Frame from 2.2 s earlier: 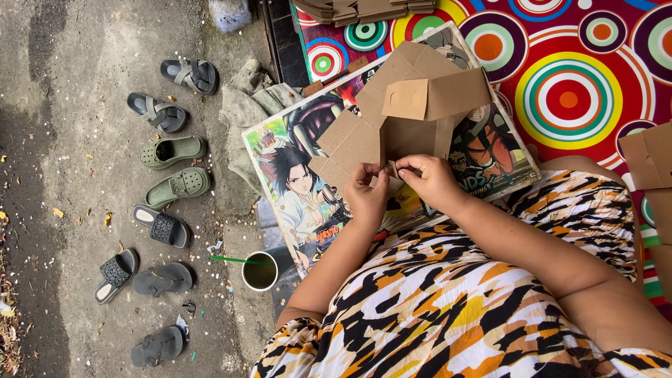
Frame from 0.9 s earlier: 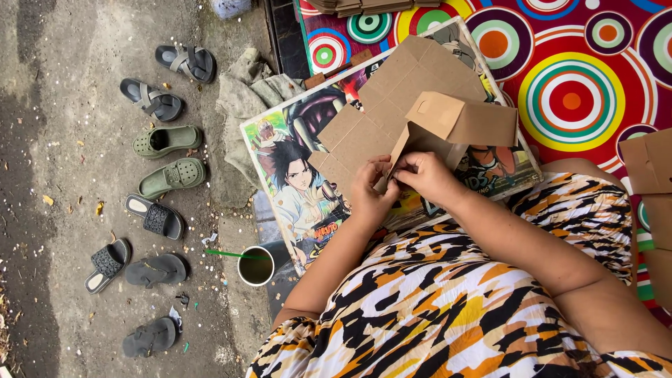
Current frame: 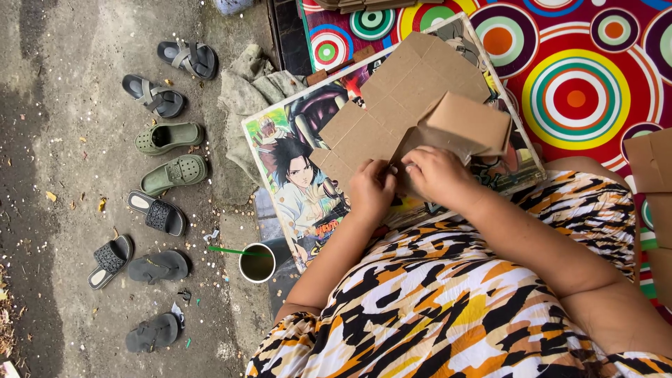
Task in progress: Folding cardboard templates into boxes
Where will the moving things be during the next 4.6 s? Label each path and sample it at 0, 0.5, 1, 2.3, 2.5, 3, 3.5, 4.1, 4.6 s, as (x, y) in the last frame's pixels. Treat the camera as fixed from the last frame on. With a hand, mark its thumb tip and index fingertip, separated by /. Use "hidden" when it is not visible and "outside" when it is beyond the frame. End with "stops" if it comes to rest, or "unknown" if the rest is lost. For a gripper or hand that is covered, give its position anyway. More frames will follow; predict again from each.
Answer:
brown cardboard clamshell box: (449, 139) (453, 140) (433, 143) (391, 102) (396, 98) (398, 105) (394, 115) (390, 134) (385, 144)
left hand: (391, 176)/(388, 167) (397, 177)/(394, 170) (383, 171)/(380, 164) (354, 146)/(327, 91) (368, 105)/(356, 73) (376, 136)/(349, 74) (368, 133)/(364, 77) (361, 151)/(356, 88) (359, 163)/(353, 98)
right hand: (410, 167)/(405, 161) (400, 171)/(404, 171) (404, 204)/(410, 150) (434, 92)/(412, 84) (429, 104)/(424, 101) (407, 128)/(437, 59) (440, 125)/(410, 73) (421, 153)/(409, 120) (410, 159)/(392, 135)

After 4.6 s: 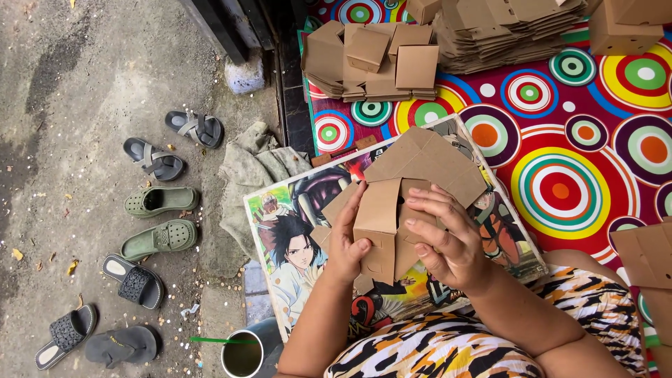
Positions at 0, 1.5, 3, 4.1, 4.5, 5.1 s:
brown cardboard clamshell box: (393, 228) (387, 272) (423, 311) (416, 308) (415, 301) (413, 298)
left hand: (366, 243)/(360, 179) (358, 279)/(379, 208) (395, 321)/(388, 259) (390, 325)/(394, 266) (398, 333)/(388, 258) (391, 297)/(393, 257)
right hand: (419, 246)/(402, 223) (403, 300)/(394, 271) (458, 320)/(447, 265) (442, 316)/(434, 294) (451, 298)/(458, 238) (435, 285)/(455, 233)

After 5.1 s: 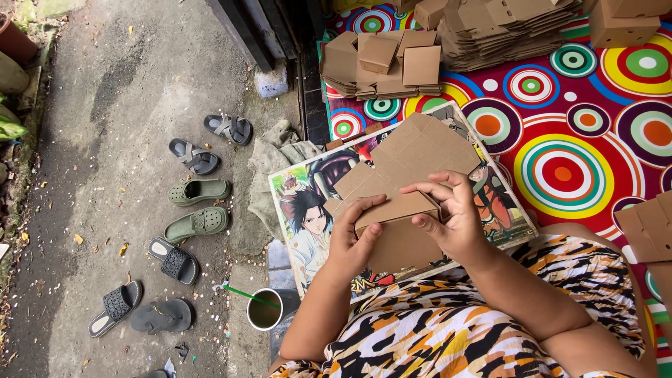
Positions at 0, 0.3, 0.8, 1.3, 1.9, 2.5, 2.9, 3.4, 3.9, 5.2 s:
brown cardboard clamshell box: (399, 230) (402, 227) (397, 241) (414, 182) hidden hidden hidden hidden hidden hidden
flat brown cardboard template: (404, 170) (404, 170) (404, 170) (404, 170) (404, 170) (401, 178) (427, 184) (445, 198) (421, 147) (418, 189)
left hand: (379, 224)/(383, 198) (384, 218)/(383, 191) (394, 251)/(372, 199) (371, 246)/(346, 204) (332, 227)/(317, 213) (345, 213)/(325, 208) (375, 234)/(364, 211) (407, 258)/(389, 224) (374, 186)/(371, 182) (395, 229)/(362, 207)
right hand: (417, 219)/(436, 179) (421, 206)/(431, 175) (413, 219)/(413, 195) (433, 187)/(431, 168) (481, 200)/(485, 188) (504, 223)/(501, 220) (444, 248)/(452, 228) (472, 228)/(479, 206) (454, 191)/(460, 173) (457, 216)/(456, 203)

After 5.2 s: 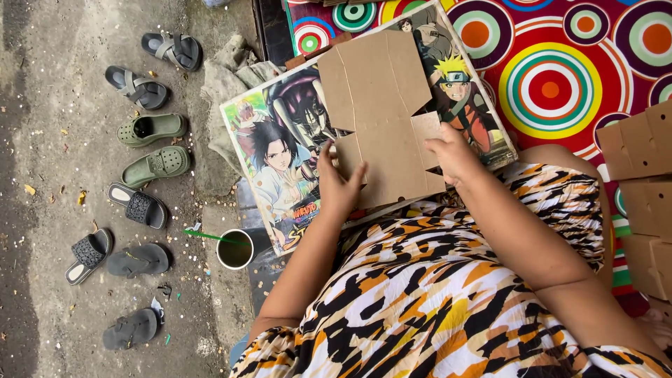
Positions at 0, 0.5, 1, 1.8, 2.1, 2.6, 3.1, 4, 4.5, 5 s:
flat brown cardboard template: (382, 118) (384, 114) (385, 106) (384, 92) (386, 90) (391, 83) (391, 79) (386, 69) (391, 93) (415, 89)
left hand: (364, 165)/(328, 142) (391, 197)/(388, 189) (388, 195)/(388, 189) (390, 180)/(389, 176) (389, 171)/(384, 165) (389, 157)/(388, 148) (401, 136)/(396, 107) (406, 140)/(396, 119) (404, 190)/(400, 183) (380, 175)/(376, 170)
right hand: (431, 148)/(431, 132) (431, 147)/(442, 127) (416, 197)/(410, 180) (412, 170)/(412, 172) (409, 165)/(409, 157) (408, 165)/(407, 160) (409, 165)/(409, 154) (404, 119)/(404, 105) (429, 194)/(424, 171) (405, 189)/(400, 185)

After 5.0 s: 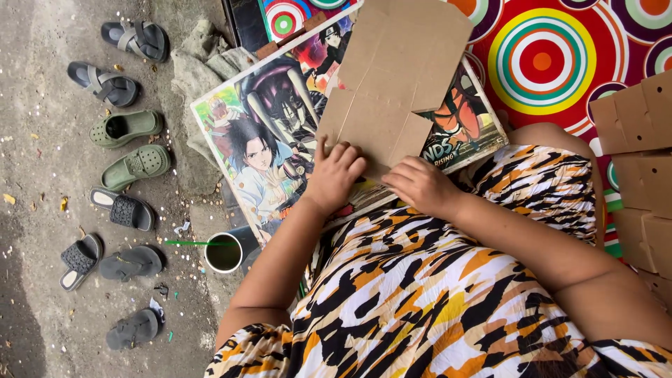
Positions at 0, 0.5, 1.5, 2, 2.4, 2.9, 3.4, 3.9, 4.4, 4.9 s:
flat brown cardboard template: (391, 84) (376, 98) (375, 95) (374, 97) (376, 92) (352, 112) (374, 133) (373, 128) (384, 128) (388, 128)
left hand: (362, 171)/(358, 166) (338, 189)/(335, 192) (332, 181)/(327, 174) (318, 176)/(279, 150) (308, 161)/(295, 150) (266, 166)/(258, 149) (270, 175)/(269, 163) (270, 171)/(275, 163) (281, 163)/(282, 163) (302, 144)/(299, 139)
right hand: (389, 185)/(384, 180) (355, 198)/(352, 189) (344, 183)/(338, 165) (344, 189)/(338, 177) (335, 181)/(333, 167) (368, 82)/(373, 20) (409, 108)/(422, 106) (330, 147)/(310, 110) (341, 139)/(333, 136) (335, 113)/(334, 105)

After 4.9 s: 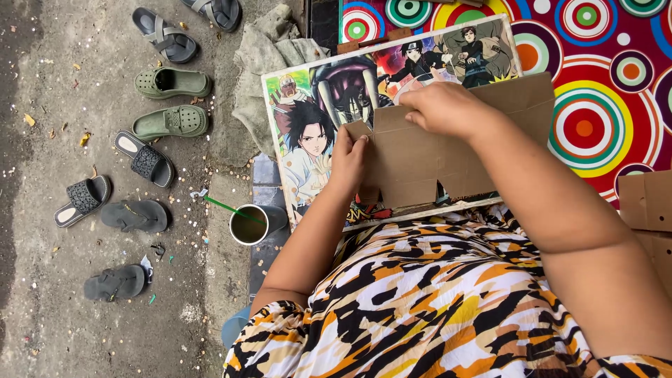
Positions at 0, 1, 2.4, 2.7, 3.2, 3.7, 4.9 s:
flat brown cardboard template: (454, 145) (446, 144) (439, 144) (440, 143) (444, 143) (445, 142) (447, 125)
left hand: (364, 139)/(362, 134) (369, 177)/(364, 157) (368, 178)/(362, 156) (368, 178)/(362, 157) (368, 177)/(361, 156) (368, 177)/(364, 156) (379, 174)/(372, 163)
right hand: (410, 118)/(409, 111) (361, 120)/(352, 121) (357, 146)/(356, 143) (365, 158)/(356, 146) (372, 159)/(357, 147) (409, 208)/(402, 176) (400, 163)/(404, 157)

